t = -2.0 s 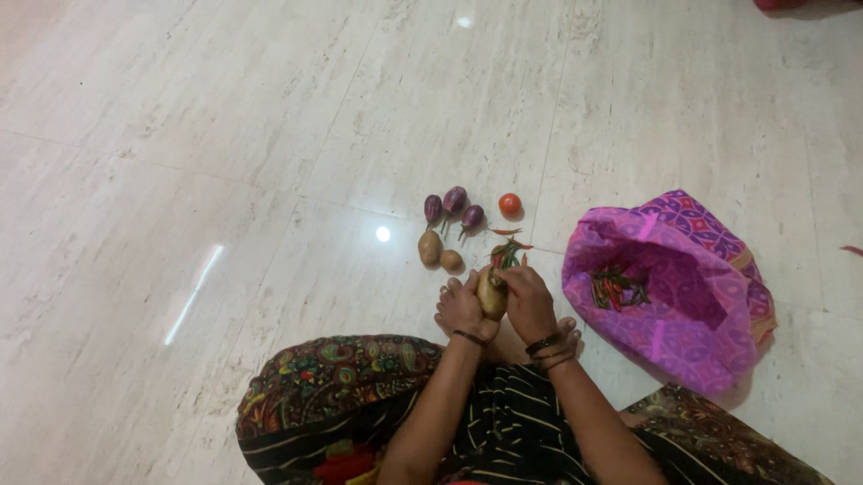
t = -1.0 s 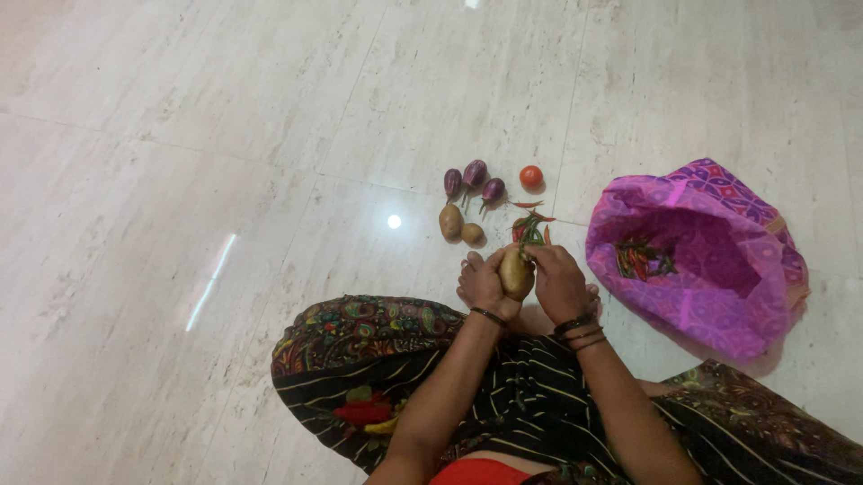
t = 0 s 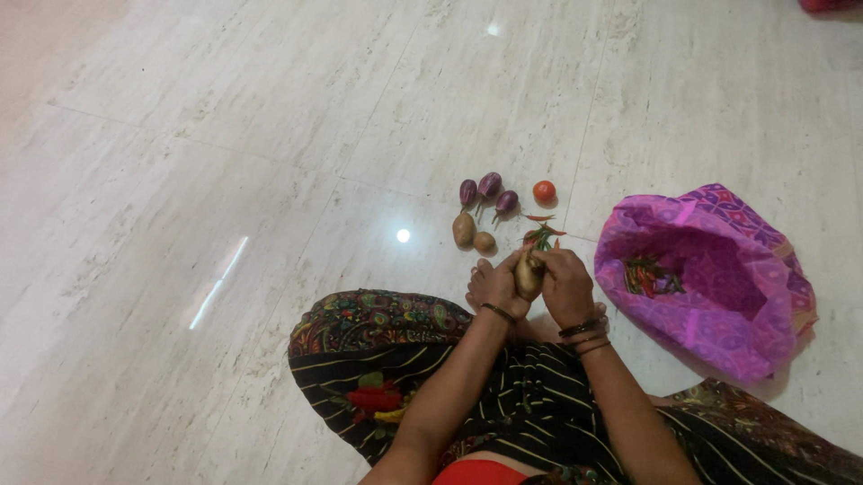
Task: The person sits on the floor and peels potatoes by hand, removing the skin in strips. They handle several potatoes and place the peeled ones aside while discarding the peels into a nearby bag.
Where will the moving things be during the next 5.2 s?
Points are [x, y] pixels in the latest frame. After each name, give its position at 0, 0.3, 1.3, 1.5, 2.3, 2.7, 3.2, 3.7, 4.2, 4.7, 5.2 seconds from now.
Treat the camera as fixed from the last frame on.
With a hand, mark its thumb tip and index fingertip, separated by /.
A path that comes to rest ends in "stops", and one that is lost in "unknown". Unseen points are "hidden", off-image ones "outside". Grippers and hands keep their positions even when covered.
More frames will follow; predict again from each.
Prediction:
large oval potato: [529, 276] [519, 272] [514, 257] [527, 271] [520, 254] [533, 264] [525, 259] [536, 264] stops
small dark scraper: [534, 261] [519, 268] [516, 270] [527, 262] [519, 263] [540, 248] [537, 250] [542, 250] [538, 247] [536, 253] [533, 253]
left hand: [522, 251]/[497, 261] [505, 250]/[514, 253] [524, 278]/[492, 250] [508, 244]/[490, 265] [489, 233]/[519, 234] [498, 236]/[539, 236] [490, 230]/[525, 234] [515, 239]/[533, 239] [518, 244]/[506, 246] [521, 241]/[535, 247] [512, 239]/[530, 245]
right hand: [549, 270]/[537, 255] [537, 275]/[524, 261] [534, 277]/[520, 261] [541, 266]/[529, 252] [537, 272]/[521, 257] [551, 259]/[539, 241] [547, 258]/[537, 242] [551, 259]/[542, 241] [548, 259]/[538, 239] [550, 261]/[537, 243] [545, 264]/[532, 244]

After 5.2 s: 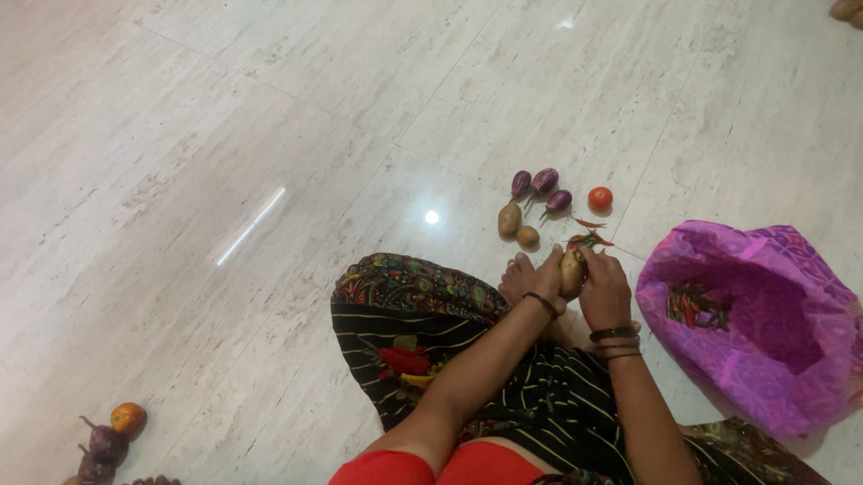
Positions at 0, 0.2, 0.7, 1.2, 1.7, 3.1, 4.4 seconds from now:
large oval potato: [572, 272] [565, 264] [572, 272] [573, 267] [574, 267] [542, 256] [571, 263]
small dark scraper: [580, 259] [575, 260] [577, 254] [585, 251] [582, 252] [542, 263] [571, 263]
left hand: [557, 242]/[573, 251] [565, 247]/[535, 244] [562, 241]/[580, 245] [552, 230]/[587, 242] [544, 234]/[561, 250] [519, 239]/[544, 249] [542, 236]/[581, 240]
right hand: [590, 272]/[581, 249] [585, 278]/[579, 254] [591, 271]/[582, 248] [593, 266]/[587, 243] [589, 266]/[583, 244] [558, 279]/[547, 262] [586, 272]/[573, 253]

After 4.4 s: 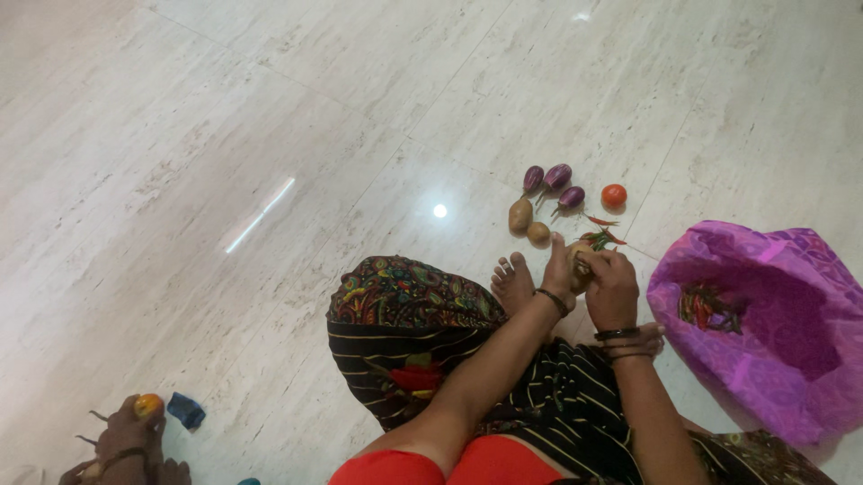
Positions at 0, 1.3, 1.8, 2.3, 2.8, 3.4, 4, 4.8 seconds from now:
small dark scraper: [581, 264] [594, 258] [600, 266] [601, 259] [603, 260] [612, 257] [610, 254] [578, 262]
left hand: [551, 235]/[591, 241] [559, 243]/[579, 254] [571, 244]/[593, 257] [568, 236]/[589, 246] [559, 240]/[575, 246] [576, 243]/[588, 245] [583, 235]/[603, 256] [563, 233]/[587, 248]
right hand: [597, 274]/[584, 254] [605, 272]/[596, 248] [612, 271]/[601, 253] [612, 269]/[602, 250] [610, 267]/[603, 250] [620, 264]/[611, 247] [617, 263]/[610, 245] [595, 272]/[585, 255]

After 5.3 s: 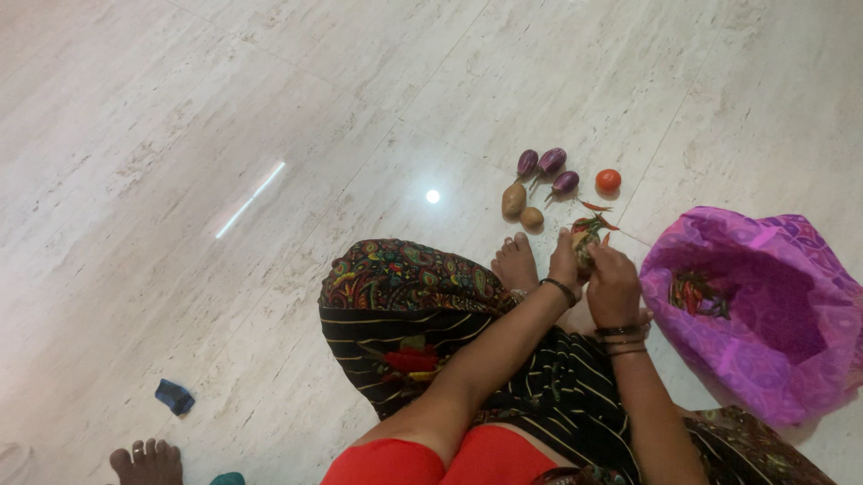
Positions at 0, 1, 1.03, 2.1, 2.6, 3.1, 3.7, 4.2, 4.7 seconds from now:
large oval potato: [584, 252] [586, 249] [584, 247] [591, 262] [583, 267] [588, 272] [604, 252] [601, 257] [589, 249]
small dark scraper: [585, 255] [606, 247] [599, 246] [599, 243] [588, 250] [600, 258] [612, 267] [616, 255] [601, 255]
left hand: [562, 228]/[591, 234] [553, 224]/[595, 233] [550, 224]/[593, 232] [568, 224]/[597, 243] [567, 225]/[585, 249] [607, 257]/[600, 262] [611, 233]/[608, 241] [608, 240]/[593, 242] [584, 215]/[588, 242]
right hand: [599, 266]/[592, 246] [615, 258]/[610, 239] [611, 259]/[604, 241] [613, 257]/[605, 238] [600, 259]/[590, 242] [607, 260]/[602, 245] [618, 272]/[618, 251] [614, 257]/[608, 246] [598, 256]/[598, 246]

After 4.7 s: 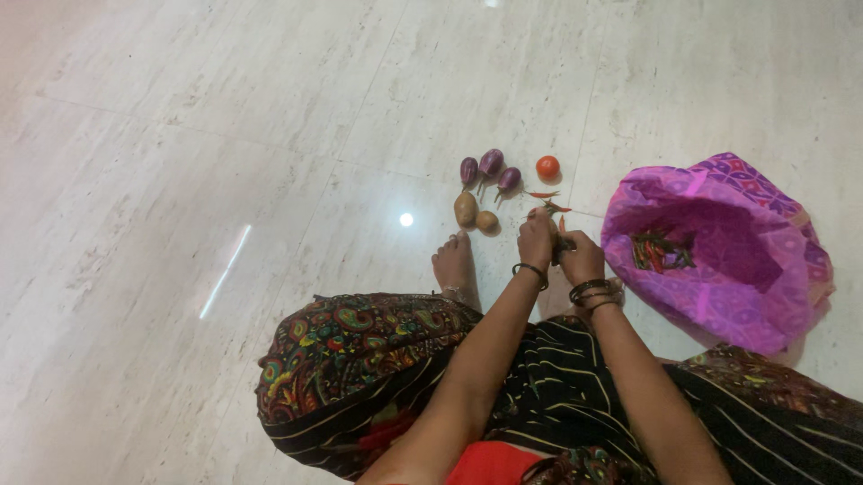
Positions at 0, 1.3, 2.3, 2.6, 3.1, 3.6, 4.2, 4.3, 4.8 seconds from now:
large oval potato: [553, 238] [565, 230] [550, 257] [557, 265] [555, 255] [549, 256] [552, 251] stops
small dark scraper: [565, 242] [573, 227] [561, 248] [561, 246] [559, 243] [553, 245] [561, 241] stops
left hand: [540, 207]/[551, 231] [551, 208]/[569, 227] [533, 238]/[548, 237] [545, 246]/[554, 245] [529, 229]/[553, 244] [516, 231]/[549, 245] [526, 227]/[553, 239] [521, 226]/[550, 233] [528, 223]/[557, 239]
right hand: [563, 244]/[561, 234] [577, 233]/[572, 217] [569, 261]/[559, 241] [568, 250]/[557, 239] [568, 247]/[556, 240] [558, 249]/[550, 240] [570, 246]/[558, 233] [565, 249]/[553, 234] [573, 244]/[560, 234]

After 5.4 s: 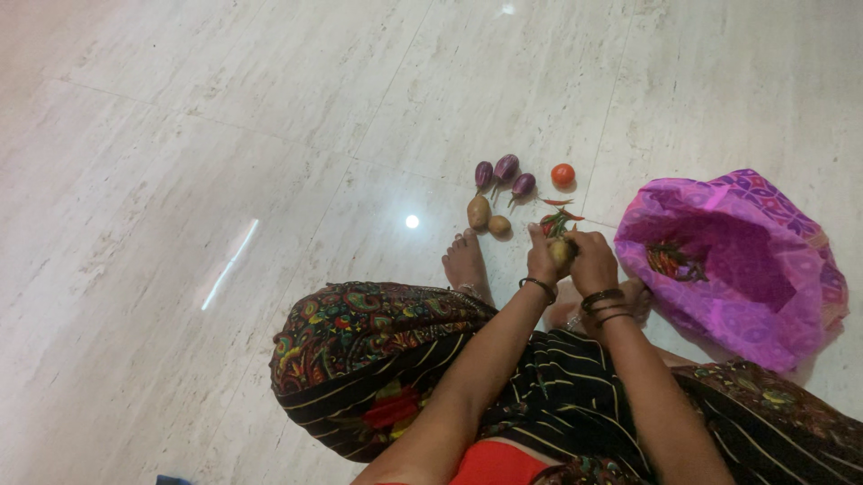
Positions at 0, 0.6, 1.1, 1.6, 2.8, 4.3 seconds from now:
large oval potato: [560, 252] [554, 256] [548, 257] [549, 259] [540, 257] [532, 246]
small dark scraper: [569, 245] [556, 242] [557, 244] [561, 243] [543, 244] [549, 240]
left hand: [529, 224]/[563, 239] [523, 229]/[556, 240] [516, 230]/[551, 240] [512, 229]/[556, 238] [510, 229]/[552, 231] [496, 230]/[537, 224]
right hand: [578, 250]/[569, 234] [568, 256]/[558, 241] [569, 253]/[557, 239] [572, 250]/[559, 235] [557, 253]/[545, 240] [561, 249]/[552, 237]

